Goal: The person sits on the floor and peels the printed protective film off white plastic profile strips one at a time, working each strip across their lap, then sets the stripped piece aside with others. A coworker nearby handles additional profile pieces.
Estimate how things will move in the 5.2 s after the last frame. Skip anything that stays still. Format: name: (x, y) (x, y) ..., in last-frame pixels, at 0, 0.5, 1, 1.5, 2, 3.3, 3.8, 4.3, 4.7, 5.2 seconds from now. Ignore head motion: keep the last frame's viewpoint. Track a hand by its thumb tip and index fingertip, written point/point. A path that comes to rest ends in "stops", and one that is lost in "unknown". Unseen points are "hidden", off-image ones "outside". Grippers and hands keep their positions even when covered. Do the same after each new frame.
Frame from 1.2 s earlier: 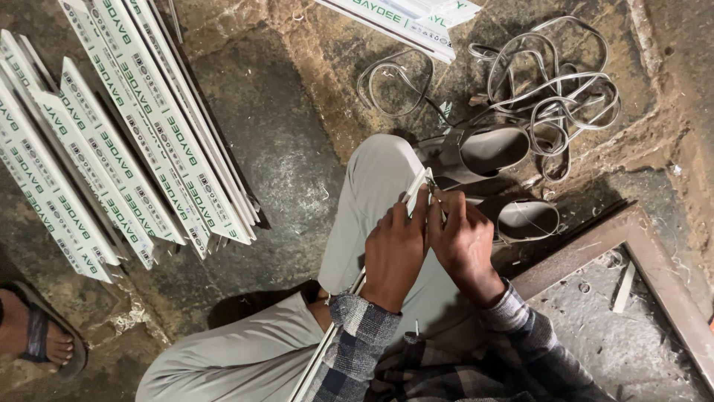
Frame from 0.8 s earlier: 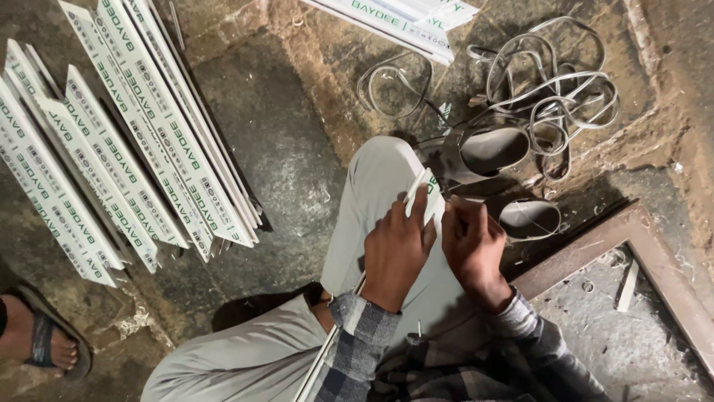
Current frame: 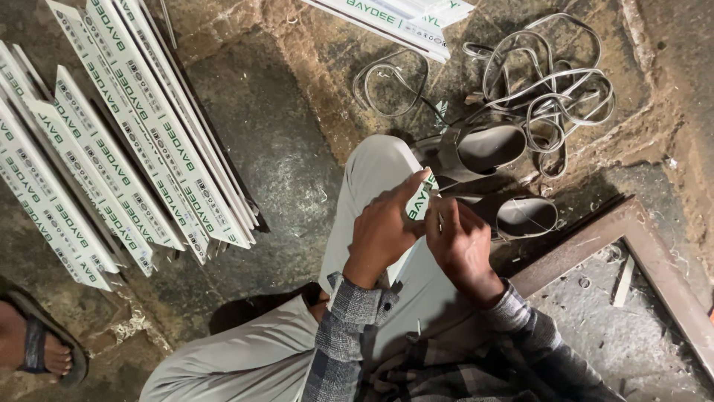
white plastic profile strip with green printed film: (387, 271) (391, 276) (388, 283) (345, 319) (325, 313) outside outside outside (285, 381) (305, 347)
small metal blade: (440, 218) (441, 229) (454, 195) (499, 178) hidden outside outside outside (251, 365) (257, 362)
left hand: (430, 225)/(426, 166) (429, 236)/(422, 173) (430, 236)/(421, 176) (410, 268)/(387, 221) (324, 319)/(317, 293) outside outside outside outside outside
right hand: (429, 207)/(436, 204) (449, 236)/(452, 232) (438, 198)/(441, 195) (497, 184)/(509, 176) (326, 254)/(326, 246) outside outside outside (262, 369)/(241, 358) (269, 363)/(247, 355)

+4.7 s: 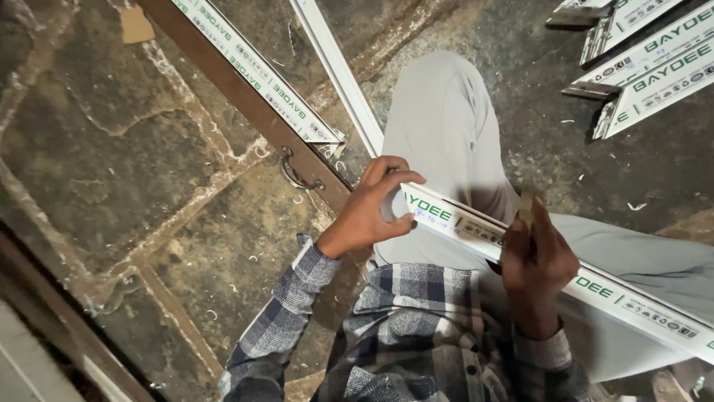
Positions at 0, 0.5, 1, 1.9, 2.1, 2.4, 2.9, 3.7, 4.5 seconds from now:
white plastic profile strip with green printed film: (569, 277) (571, 276) (573, 274) (569, 276) (567, 278) (568, 243) (551, 246) (517, 227) (516, 228)
small metal blade: (525, 208) (518, 208) (520, 207) (564, 206) (571, 206) (587, 206) (562, 212) (466, 145) (471, 146)
left hand: (411, 220)/(420, 181) (407, 213)/(416, 186) (420, 219)/(419, 184) (343, 146)/(344, 135) (362, 153)/(367, 140) (395, 169)/(391, 151) (412, 166)/(409, 153) (449, 163)/(430, 151) (448, 161)/(431, 152)
right hand: (520, 220)/(538, 198) (514, 220)/(530, 199) (513, 219)/(531, 198) (520, 275)/(542, 254) (534, 280)/(551, 248) (564, 263)/(580, 212) (572, 249)/(564, 226) (488, 165)/(471, 139) (475, 166)/(447, 142)

